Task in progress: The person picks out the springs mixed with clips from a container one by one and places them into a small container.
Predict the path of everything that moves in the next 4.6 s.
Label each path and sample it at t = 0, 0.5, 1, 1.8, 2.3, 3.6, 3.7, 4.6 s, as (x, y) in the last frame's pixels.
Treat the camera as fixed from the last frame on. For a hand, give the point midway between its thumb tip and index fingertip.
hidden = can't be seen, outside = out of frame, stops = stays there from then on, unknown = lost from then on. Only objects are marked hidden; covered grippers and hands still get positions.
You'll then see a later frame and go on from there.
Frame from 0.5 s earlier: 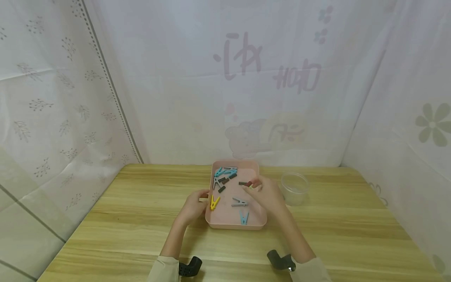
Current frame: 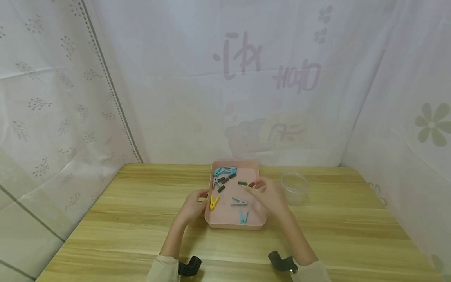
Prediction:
dark reddish-brown spring: (252, 184) (255, 183) (258, 181) (264, 178) (270, 177) (284, 176) (284, 176) (290, 175)
right hand: (258, 187) (261, 185) (264, 183) (272, 179) (277, 178) (290, 176) (290, 176) (296, 176)

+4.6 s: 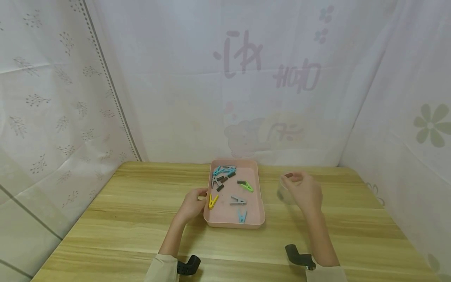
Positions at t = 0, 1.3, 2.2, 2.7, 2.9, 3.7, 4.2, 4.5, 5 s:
dark reddish-brown spring: (289, 175) (297, 176) (300, 177) (297, 179) (296, 179) (294, 180) (289, 196) stops
right hand: (295, 176) (303, 175) (305, 178) (304, 180) (302, 181) (299, 183) (302, 180) (304, 179) (301, 177)

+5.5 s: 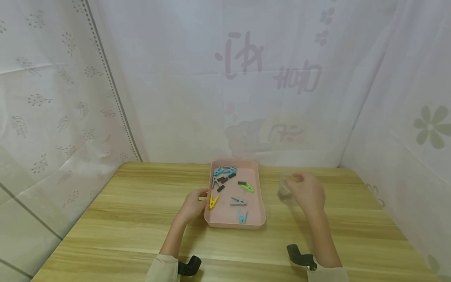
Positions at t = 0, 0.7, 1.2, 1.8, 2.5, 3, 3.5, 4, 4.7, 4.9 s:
right hand: (298, 177) (290, 177) (282, 176) (275, 175) (270, 173) (267, 172) (262, 172) (258, 171) (254, 172) (252, 173)

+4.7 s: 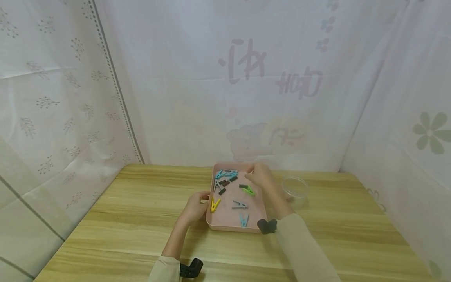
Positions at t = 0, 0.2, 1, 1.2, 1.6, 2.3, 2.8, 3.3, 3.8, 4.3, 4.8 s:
dark gray spring: (243, 186) (243, 186) (243, 186) (243, 186) (241, 186) (241, 187) (242, 184) (244, 180) (245, 179) stops
right hand: (255, 175) (254, 176) (249, 184) (249, 186) (251, 189) (248, 187) (247, 183) (249, 178) stops

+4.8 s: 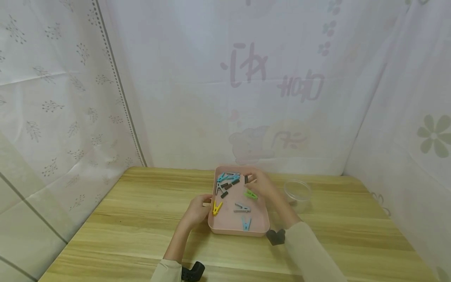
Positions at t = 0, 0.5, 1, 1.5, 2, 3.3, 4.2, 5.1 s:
dark gray spring: (246, 179) (247, 178) (249, 178) (251, 177) (254, 179) (262, 184) (269, 182) (286, 180)
right hand: (252, 181) (253, 180) (255, 179) (256, 178) (260, 180) (267, 184) (276, 182) (292, 180)

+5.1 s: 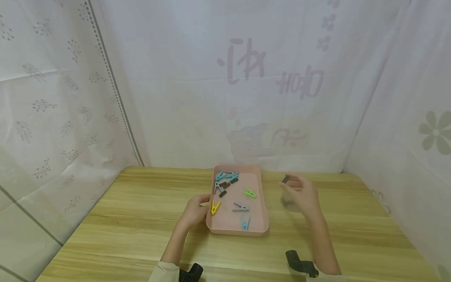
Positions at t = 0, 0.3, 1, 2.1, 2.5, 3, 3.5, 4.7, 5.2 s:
dark gray spring: (285, 179) (291, 179) (299, 180) (304, 183) (303, 184) (302, 186) (300, 186) (296, 208) (296, 208)
right hand: (291, 178) (296, 178) (304, 180) (310, 183) (309, 184) (309, 185) (308, 187) (307, 180) (301, 179)

